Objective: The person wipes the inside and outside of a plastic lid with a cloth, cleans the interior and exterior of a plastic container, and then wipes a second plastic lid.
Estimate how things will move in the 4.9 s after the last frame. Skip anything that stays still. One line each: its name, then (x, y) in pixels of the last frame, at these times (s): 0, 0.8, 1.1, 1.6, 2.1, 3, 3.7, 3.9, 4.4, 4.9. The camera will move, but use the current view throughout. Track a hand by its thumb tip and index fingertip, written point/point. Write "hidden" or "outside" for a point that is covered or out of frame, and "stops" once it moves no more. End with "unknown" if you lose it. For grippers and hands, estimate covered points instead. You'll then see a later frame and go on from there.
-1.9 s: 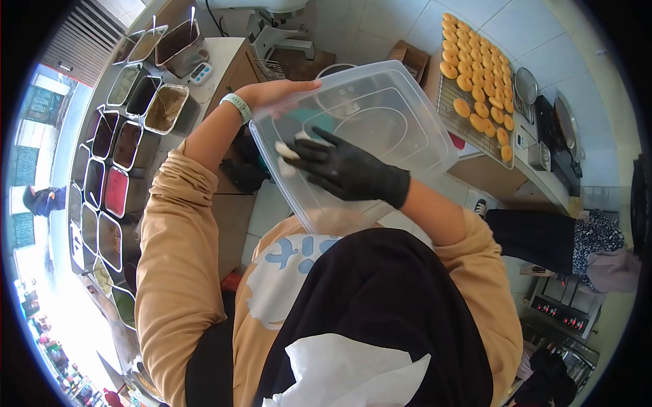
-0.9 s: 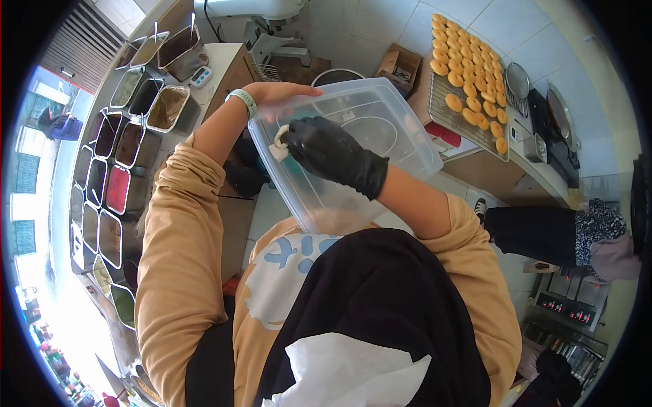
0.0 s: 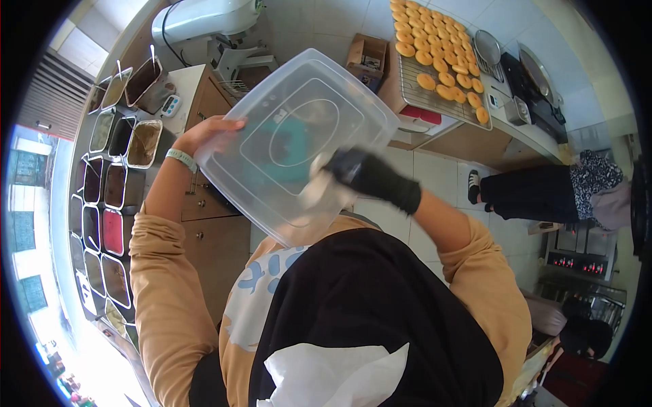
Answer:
clear plastic container: (297, 142) (302, 138) (291, 141) (297, 145) (263, 113) (288, 172) (296, 269) (307, 277) (315, 278) (310, 285)
white wiping tissue: (319, 181) (342, 124) (363, 104) (252, 222) (370, 140) (377, 171) (277, 164) (270, 143) (266, 140) (256, 156)
left hand: (243, 121)/(248, 124) (249, 115)/(255, 113) (234, 122)/(246, 124) (235, 129)/(248, 128) (203, 123)/(207, 109) (303, 215)/(290, 197) (329, 287)/(314, 292) (335, 294)/(323, 299) (337, 292)/(336, 296) (337, 297)/(329, 303)
right hand: (337, 170)/(332, 167) (356, 140)/(347, 133) (373, 116)/(365, 107) (273, 222)/(262, 228) (384, 149)/(380, 145) (392, 176)/(389, 173) (277, 156)/(277, 158) (263, 140)/(266, 139) (255, 136)/(262, 130) (243, 148)/(246, 149)

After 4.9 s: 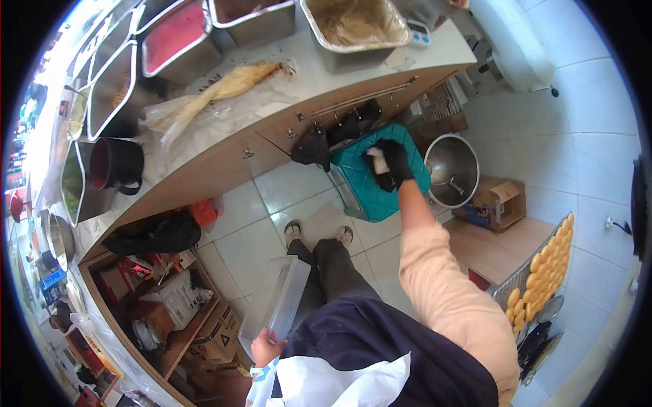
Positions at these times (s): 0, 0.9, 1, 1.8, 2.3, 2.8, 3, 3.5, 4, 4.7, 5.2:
clear plastic container: (274, 305) (238, 293) (231, 296) (124, 357) (135, 359) (114, 332) (108, 324) (92, 294) (124, 342) (135, 349) (135, 349)
clear plastic lid with sticker: hidden hidden hidden (134, 366) (134, 366) (134, 366) (134, 366) (134, 366) outside outside (99, 365)
white wiping tissue: (378, 161) (332, 158) (333, 201) (212, 254) (149, 282) (94, 338) (107, 320) (101, 299) (108, 337) (88, 388) hidden
black cloth: (383, 168) (317, 151) (317, 148) (317, 148) hidden hidden hidden hidden hidden hidden hidden
left hand: (283, 341)/(271, 337) (238, 343)/(226, 340) (234, 344)/(223, 342) (155, 394)/(152, 396) (149, 389)/(146, 391) (140, 401)/(136, 401) (135, 396)/(132, 402) (145, 383)/(146, 378) outside outside (118, 403)/(118, 396)
right hand: (380, 141)/(379, 143) (332, 141)/(334, 140) (327, 181)/(326, 184) (268, 244)/(275, 243) (145, 281)/(142, 278) (78, 336)/(81, 323) (98, 321)/(96, 308) (84, 298)/(82, 272) (98, 336)/(103, 335) (88, 386)/(79, 387) (88, 387)/(78, 387)

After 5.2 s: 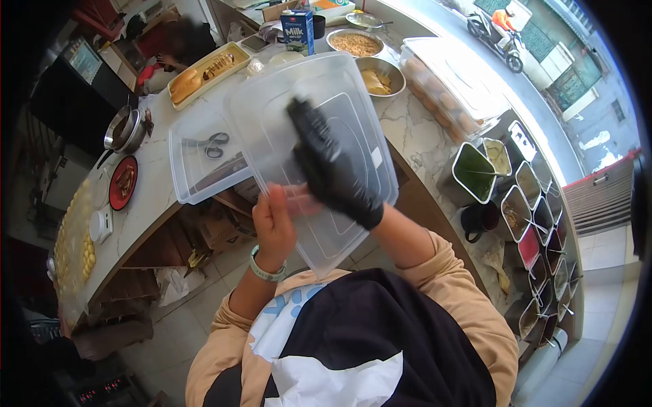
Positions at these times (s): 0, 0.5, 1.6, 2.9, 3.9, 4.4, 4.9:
clear plastic lid with sticker: (316, 158) (332, 181) (320, 199) (315, 210) (330, 211) (322, 176) (345, 187)
white wiping tissue: hidden hidden hidden (393, 129) (377, 147) (396, 131) (383, 100)
left hand: (274, 191)/(287, 195) (297, 205)/(306, 214) (288, 213)/(281, 221) (285, 232)/(267, 240) (304, 225)/(284, 236) (283, 175)/(284, 186) (282, 195)/(300, 202)
right hand: (311, 139)/(303, 104) (331, 113)/(327, 86) (322, 145)/(327, 147) (373, 148)/(372, 148) (399, 139)/(398, 149) (412, 98)/(404, 90) (363, 123)/(362, 110)

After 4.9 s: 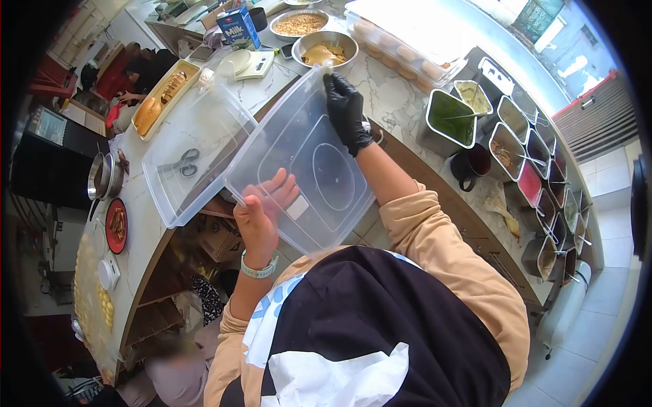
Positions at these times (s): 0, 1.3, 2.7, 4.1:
clear plastic lid with sticker: (311, 168) (290, 157) (320, 194) (320, 204)
white wiping tissue: (328, 69) (346, 117) (264, 156) (266, 248)
left hand: (243, 196)/(266, 197) (186, 188)/(215, 190) (317, 95)/(326, 108) (302, 125)/(311, 138)
right hand: (314, 98)/(310, 86) (354, 111)/(351, 111) (280, 168)/(274, 162) (288, 252)/(283, 250)

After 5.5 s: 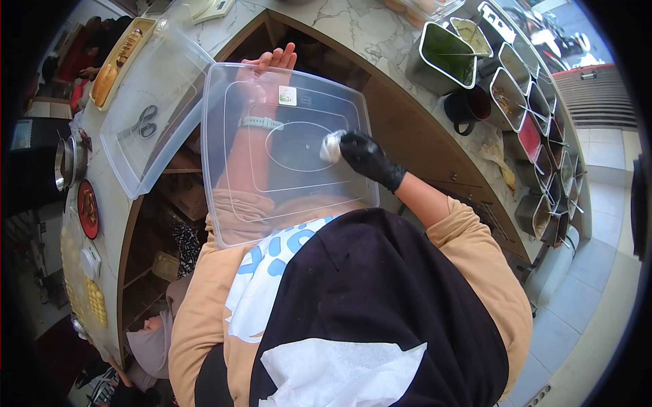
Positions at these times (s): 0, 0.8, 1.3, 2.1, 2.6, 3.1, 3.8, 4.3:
clear plastic lid with sticker: (295, 150) (315, 147) (296, 149) (308, 142) (238, 132) (223, 122) (212, 128) (223, 158)
white wiping tissue: (332, 147) (258, 88) (356, 165) (352, 98) (331, 138) (315, 142) (268, 185) (316, 159)
left hand: (253, 63)/(258, 69) (278, 50)/(304, 30) (251, 58)/(254, 75) (275, 41)/(273, 58) (174, 65)/(177, 72) (139, 58)/(146, 66) (114, 73)/(123, 79) (129, 92)/(134, 103)
right hand: (337, 152)/(332, 150) (278, 109)/(272, 92) (362, 167)/(362, 159) (353, 112)/(351, 103) (337, 146)/(332, 137) (325, 155)/(318, 144) (302, 191)/(276, 184) (333, 165)/(318, 161)

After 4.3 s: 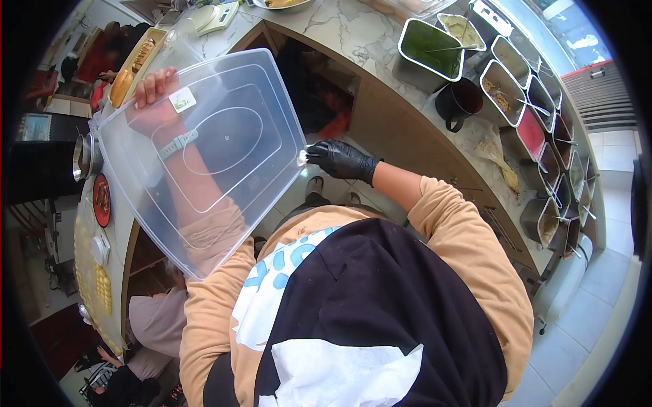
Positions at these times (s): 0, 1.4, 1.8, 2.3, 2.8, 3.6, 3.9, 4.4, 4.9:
clear plastic lid with sticker: (209, 153) (227, 204) (231, 203) (235, 192) (241, 180) (224, 136) (171, 110) (153, 102) (158, 100)
white wiping tissue: (303, 158) (300, 102) (321, 94) hidden hidden hidden hidden hidden hidden
left hand: (131, 97)/(136, 106) (229, 127)/(231, 150) (233, 163)/(234, 181) (232, 181)/(231, 196) (253, 144)/(248, 159) (126, 116)/(140, 123) (89, 163)/(108, 136) (123, 173)/(118, 172) (119, 164)/(113, 170)
right hand: (319, 164)/(305, 160) (307, 104)/(297, 98) (318, 87)/(320, 86) (305, 73)/(308, 74) (311, 129)/(310, 131) (335, 94)/(317, 104) (258, 65)/(256, 70) (192, 77)/(197, 66) (224, 57)/(225, 51)

